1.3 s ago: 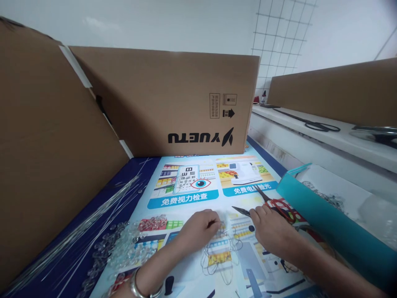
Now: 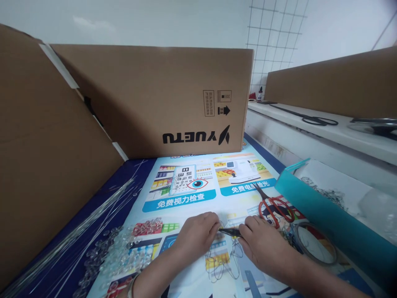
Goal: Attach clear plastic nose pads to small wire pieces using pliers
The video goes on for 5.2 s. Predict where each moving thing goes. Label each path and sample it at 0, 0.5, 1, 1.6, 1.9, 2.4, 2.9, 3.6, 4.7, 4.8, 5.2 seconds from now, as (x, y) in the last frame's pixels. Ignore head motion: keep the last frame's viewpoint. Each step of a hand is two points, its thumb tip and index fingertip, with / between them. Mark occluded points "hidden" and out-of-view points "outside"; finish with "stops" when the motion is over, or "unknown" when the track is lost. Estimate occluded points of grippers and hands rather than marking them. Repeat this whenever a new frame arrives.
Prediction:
yellow-handled needle-nose pliers: (238, 233) (237, 235) (238, 235) (240, 232) (239, 234) (243, 221) (246, 218) stops
left hand: (217, 223)/(217, 229) (219, 225)/(217, 231) (219, 227)/(217, 233) (218, 226)/(218, 232) (219, 227)/(217, 233) (218, 225)/(218, 231) (219, 226)/(218, 232) (221, 230)/(220, 234) (189, 205)/(195, 203) (191, 207)/(197, 205) (202, 211)/(203, 212)
right hand: (242, 238)/(243, 237) (242, 239)/(243, 239) (243, 239)/(244, 240) (243, 237)/(245, 236) (242, 237)/(243, 238) (246, 226)/(246, 223) (246, 227)/(242, 217) outside outside (238, 297)/outside (252, 263)/(239, 264)

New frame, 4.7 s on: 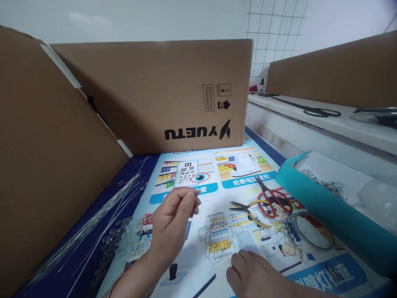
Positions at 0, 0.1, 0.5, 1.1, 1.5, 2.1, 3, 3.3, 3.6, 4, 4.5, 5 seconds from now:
yellow-handled needle-nose pliers: (247, 209) (247, 209) (247, 209) (247, 209) (247, 209) (247, 209) (247, 209) (247, 209) (247, 209) (248, 209) (247, 212) (262, 200)
looped wire piece with clear plastic bits: (221, 234) (221, 234) (221, 234) (222, 237) (222, 237) (223, 233) (222, 233) (229, 237) (236, 246) (230, 234) (227, 236) (226, 238)
left hand: (191, 195)/(197, 194) (193, 197)/(198, 195) (204, 200)/(205, 202) (219, 236)/(219, 228) (209, 254)/(212, 239) (211, 258)/(216, 227) (211, 215)/(211, 213) (222, 223)/(225, 228) (242, 246)/(241, 245) (225, 216)/(225, 222) (224, 210)/(223, 218) (220, 214)/(221, 219)
right hand: (236, 277)/(234, 279) (238, 276)/(236, 278) (251, 247)/(239, 248) (241, 271)/(227, 267) (241, 269)/(224, 261) (244, 265)/(222, 251) (245, 264)/(222, 246) (242, 233)/(233, 219) (240, 227)/(238, 220) (252, 210)/(248, 211) (261, 212)/(250, 210) (257, 208)/(259, 207)

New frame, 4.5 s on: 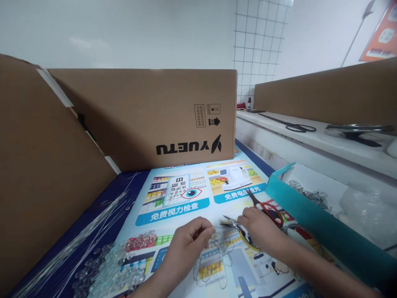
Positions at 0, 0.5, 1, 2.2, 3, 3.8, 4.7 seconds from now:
yellow-handled needle-nose pliers: (239, 227) (252, 214) (239, 239) (235, 254) (235, 255) (234, 258) (232, 266)
left hand: (213, 227)/(213, 236) (210, 232)/(211, 237) (207, 235)/(212, 234) (210, 249)/(218, 240) (210, 243)/(216, 247) (211, 241)/(219, 238) (207, 238)/(214, 236)
right hand: (251, 227)/(242, 225) (246, 223)/(248, 221) (241, 248)/(236, 248) (232, 261)/(232, 276) (237, 265)/(232, 273) (231, 271)/(229, 278) (228, 278)/(230, 289)

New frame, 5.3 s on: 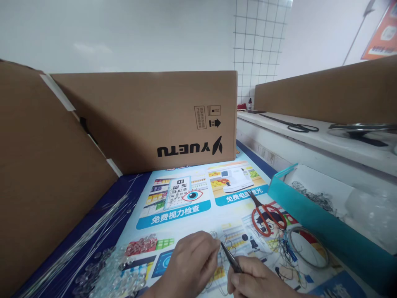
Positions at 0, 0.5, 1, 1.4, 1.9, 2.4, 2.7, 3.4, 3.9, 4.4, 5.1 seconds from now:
left hand: (212, 249)/(220, 249) (213, 249)/(220, 248) (212, 248)/(218, 250) (212, 248)/(218, 250) (212, 243)/(219, 245) (210, 240)/(216, 243) (212, 244)/(219, 246) (213, 245)/(220, 245) (213, 245)/(216, 251) (214, 244)/(214, 254) (213, 237)/(210, 251)
right hand: (233, 280)/(231, 289) (234, 281)/(232, 290) (235, 279)/(234, 287) (235, 276)/(234, 282) (236, 273)/(235, 280) (232, 285)/(231, 291) (231, 283)/(230, 292) (231, 280)/(231, 291) (233, 282)/(231, 292) (240, 280)/(237, 290) (227, 275)/(229, 292)

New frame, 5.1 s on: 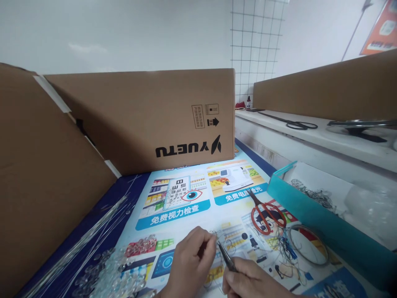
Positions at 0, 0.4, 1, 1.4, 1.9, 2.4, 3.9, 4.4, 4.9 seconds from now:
yellow-handled needle-nose pliers: (230, 264) (229, 263) (231, 262) (234, 263) (237, 261) (236, 265) hidden (260, 225) (260, 225)
looped wire piece with clear plastic bits: (218, 263) (218, 264) (220, 263) (220, 265) (221, 263) (221, 262) (212, 263) (213, 256) (214, 255)
left hand: (212, 237)/(209, 251) (212, 240)/(212, 252) (213, 245)/(219, 246) (212, 247)/(217, 251) (212, 249)/(216, 254) (213, 246)/(217, 253) (207, 237)/(208, 242) (206, 230)/(208, 235) (208, 233)/(208, 239)
right hand: (226, 275)/(228, 291) (225, 273)/(228, 290) (229, 274)/(230, 285) (236, 275)/(232, 285) (240, 268)/(241, 276) (246, 269)/(245, 272) (215, 236)/(210, 234) (218, 226)/(218, 231) (221, 220)/(221, 223)

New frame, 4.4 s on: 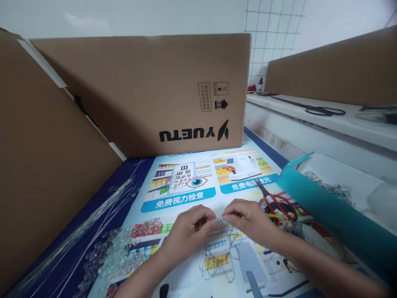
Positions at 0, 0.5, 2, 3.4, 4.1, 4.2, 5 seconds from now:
looped wire piece with clear plastic bits: (220, 248) (220, 245) (216, 251) (214, 253) stops
right hand: (226, 217)/(225, 221) (228, 210)/(228, 213) (218, 229)/(216, 230) (223, 231)/(216, 234) (224, 231)/(217, 235) stops

